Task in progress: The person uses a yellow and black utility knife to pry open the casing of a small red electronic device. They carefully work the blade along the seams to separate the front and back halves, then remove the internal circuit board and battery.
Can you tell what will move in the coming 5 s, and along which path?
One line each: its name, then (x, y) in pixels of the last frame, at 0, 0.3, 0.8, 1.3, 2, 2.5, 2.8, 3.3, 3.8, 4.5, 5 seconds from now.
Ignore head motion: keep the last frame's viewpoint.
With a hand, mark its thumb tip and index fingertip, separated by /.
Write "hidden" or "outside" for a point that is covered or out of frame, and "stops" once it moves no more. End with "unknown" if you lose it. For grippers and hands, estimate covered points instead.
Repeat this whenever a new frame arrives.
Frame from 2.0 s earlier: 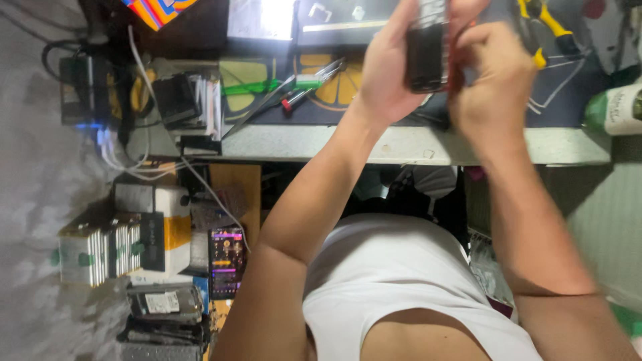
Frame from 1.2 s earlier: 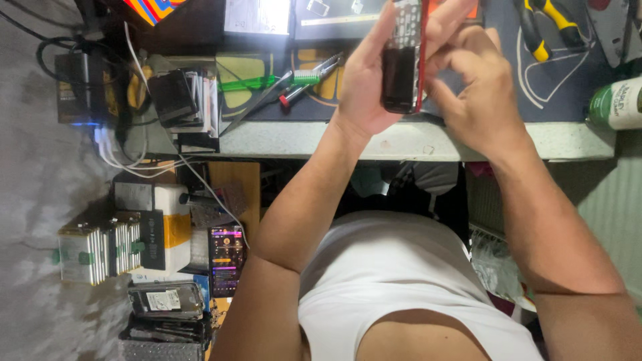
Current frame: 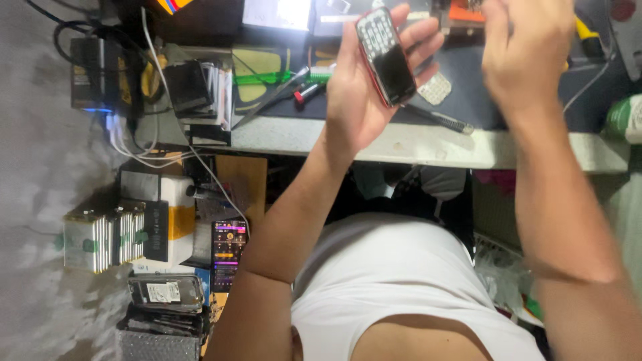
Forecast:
red phone casing: (383, 58) (393, 75) (414, 80) (406, 67) (383, 71) (385, 79) (380, 80) (383, 79) stops
phone circuit board with screen: (386, 55) (399, 72) (413, 83) (412, 71) (394, 70) (395, 80) (396, 77) (423, 61) (430, 62) (442, 57) (483, 53)
left hand: (343, 25)/(405, 13) (353, 53)/(411, 31) (388, 104)/(384, 53) (389, 99)/(383, 68) (378, 95)/(384, 75) (389, 101)/(390, 86) (387, 97)/(386, 76) (374, 94)/(379, 75) (376, 88)/(380, 68) (373, 88)/(379, 67) (371, 87)/(378, 64)
right hand: (495, 15)/(493, 10) (397, 113)/(424, 76) (432, 102)/(454, 49) (426, 81)/(432, 56) (391, 106)/(405, 52) (403, 110)/(398, 67) (414, 102)/(410, 75) (461, 77)/(432, 68) (467, 81)/(437, 70) (480, 77)/(450, 63) (515, 77)/(488, 63)

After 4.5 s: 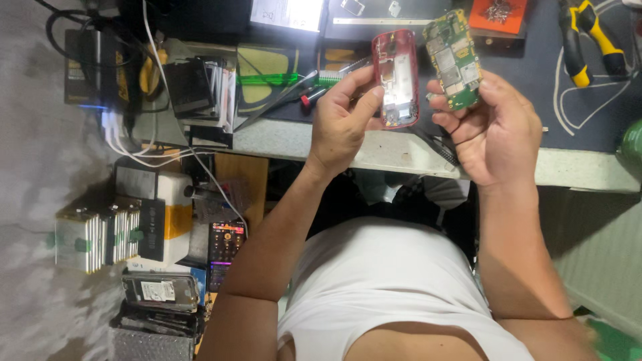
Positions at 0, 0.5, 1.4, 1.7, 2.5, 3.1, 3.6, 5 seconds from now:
red phone casing: (395, 79) (393, 81) (407, 74) (398, 78) (406, 82) (621, 40) stops
phone circuit board with screen: (453, 60) (497, 58) (483, 84) (486, 92) (491, 93) (491, 93) (491, 93) (483, 82)
left hand: (378, 91)/(385, 67) (377, 90)/(385, 64) (379, 92)/(379, 60) (378, 93)/(378, 60) (394, 107)/(387, 61) (403, 108)/(398, 74) (390, 100)/(394, 72) (424, 118)/(427, 99)
right hand: (493, 85)/(461, 67) (529, 86)/(501, 69) (508, 99)/(497, 90) (493, 121)/(497, 100) (403, 124)/(432, 93) (619, 80)/(635, 68) (540, 104)/(545, 96) (481, 99)/(496, 85)

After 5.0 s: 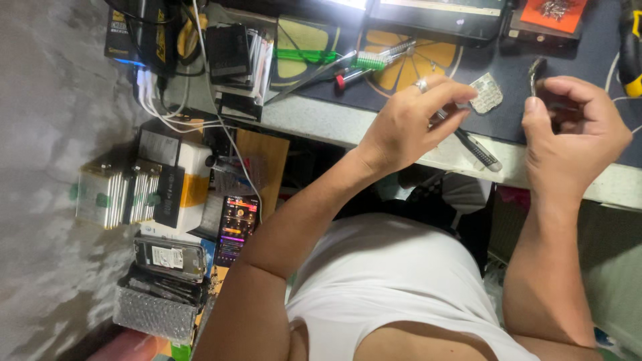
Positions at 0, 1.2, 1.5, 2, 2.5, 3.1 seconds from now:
phone circuit board with screen: (537, 82) (489, 89) (484, 88) (426, 75) (428, 86) (474, 94)
slim black screwdriver: (473, 146) (473, 146) (473, 146) (474, 141) (534, 104) (613, 57)
left hand: (467, 115)/(473, 94) (456, 89)/(467, 57) (456, 89)/(466, 54) (415, 53)/(428, 40) (431, 64)/(447, 36) (471, 102)/(486, 78)
right hand: (529, 101)/(547, 88) (504, 94)/(489, 76) (501, 89)/(487, 71) (480, 125)/(494, 118) (593, 95)/(606, 85) (590, 73)/(606, 51)

